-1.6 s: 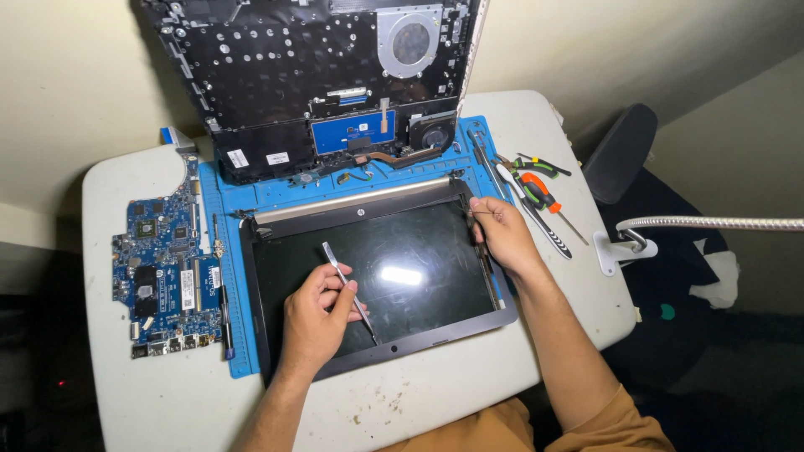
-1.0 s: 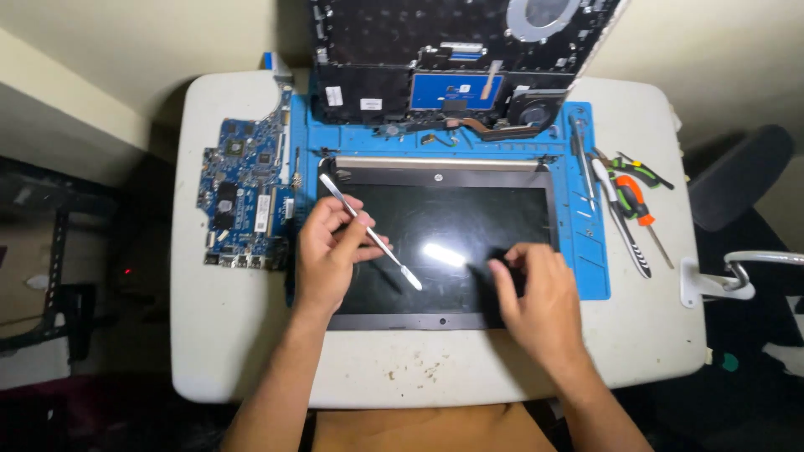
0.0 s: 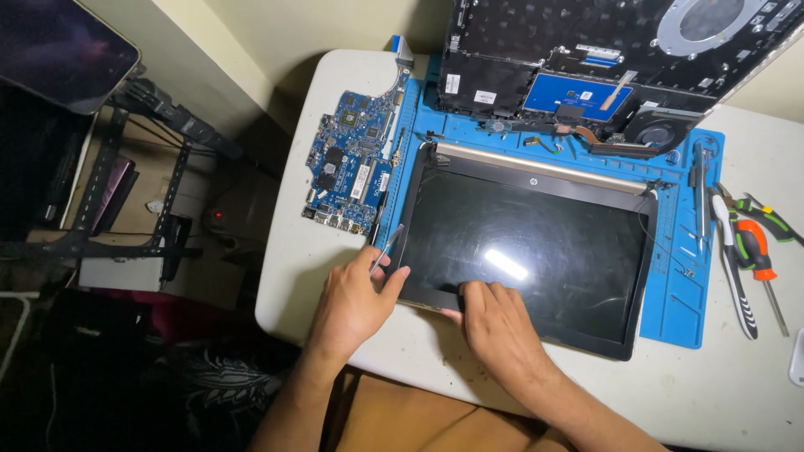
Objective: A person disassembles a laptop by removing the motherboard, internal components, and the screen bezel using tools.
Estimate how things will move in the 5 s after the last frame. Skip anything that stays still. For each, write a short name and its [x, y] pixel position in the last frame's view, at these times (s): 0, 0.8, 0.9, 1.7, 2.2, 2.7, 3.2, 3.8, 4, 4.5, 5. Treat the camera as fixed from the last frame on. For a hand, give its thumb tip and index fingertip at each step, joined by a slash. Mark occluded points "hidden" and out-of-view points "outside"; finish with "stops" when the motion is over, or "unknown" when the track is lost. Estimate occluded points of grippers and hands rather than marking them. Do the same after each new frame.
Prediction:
left hand: [402, 271]/[386, 269] [391, 264]/[390, 272] [391, 264]/[391, 272] [395, 245]/[396, 262] [392, 239]/[399, 265] [392, 241]/[398, 265] [392, 241]/[400, 263] [394, 244]/[399, 266] [394, 247]/[398, 266] [389, 242]/[391, 251] [390, 250]/[392, 268]
right hand: [445, 312]/[467, 307] [426, 290]/[416, 261] [426, 290]/[415, 261] [430, 272]/[418, 230] [426, 281]/[427, 196] [421, 271]/[420, 201] [414, 238]/[428, 171] [418, 233]/[442, 170] [437, 229]/[450, 182] [524, 187]/[545, 165] [578, 199]/[569, 191]

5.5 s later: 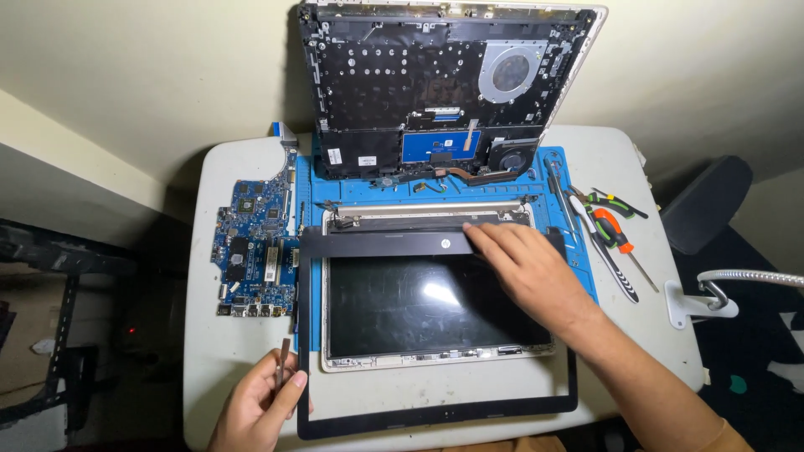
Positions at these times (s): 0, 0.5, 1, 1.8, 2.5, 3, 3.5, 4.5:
metal pry tool: [279, 383] [286, 247] [293, 143] [310, 146] [306, 147] [303, 144] [287, 231] [456, 198]
black HP screen bezel: [436, 326] [488, 189] [450, 64] [460, 96] [450, 94] [454, 95] stops
left hand: [302, 372]/[306, 378] [314, 251]/[315, 251] [312, 138]/[314, 128] [326, 136]/[325, 126] [326, 143]/[315, 127] [330, 145]/[315, 129] [293, 228]/[292, 210] [447, 199]/[458, 193]
right hand: [494, 254]/[470, 228] [595, 111]/[622, 63] [576, 152]/[590, 122] [545, 162]/[571, 131] [533, 169]/[563, 137] [528, 173]/[563, 138] [509, 215]/[519, 196] [453, 266]/[456, 256]

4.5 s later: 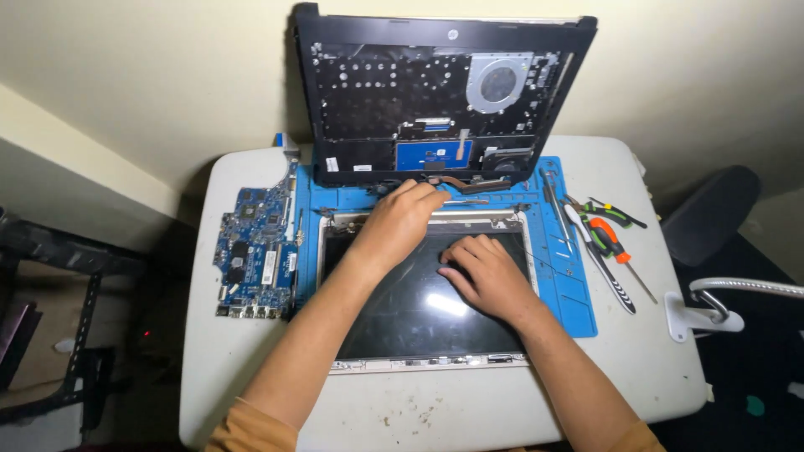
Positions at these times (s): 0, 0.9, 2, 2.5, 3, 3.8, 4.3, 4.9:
blue-capped precision screwdriver: [297, 282] [297, 282] [208, 300] [201, 264] [218, 237] [284, 201] [289, 194] [296, 191]
left hand: [436, 203]/[447, 197] [425, 225]/[420, 217] [230, 297]/[225, 295] [231, 251]/[240, 252] [242, 218]/[251, 228] [295, 186]/[300, 195] [304, 180]/[306, 188] [321, 183]/[319, 152]
right hand: [442, 269]/[445, 260] [443, 268]/[446, 256] [378, 293]/[368, 268] [347, 238]/[328, 217] [338, 232]/[341, 227] [354, 207]/[355, 207] stops

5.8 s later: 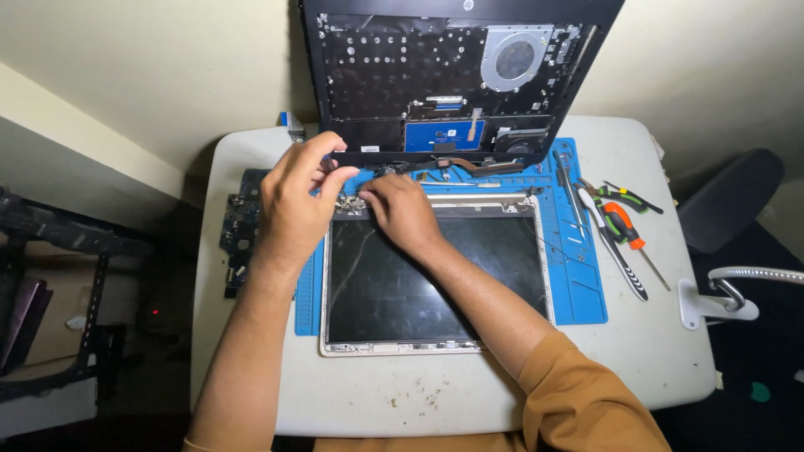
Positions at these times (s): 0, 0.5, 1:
left hand: [352, 162]/[342, 139] [329, 168]/[347, 137] [357, 170]/[352, 138]
right hand: [361, 193]/[363, 189] [386, 200]/[391, 194] [382, 201]/[390, 191]

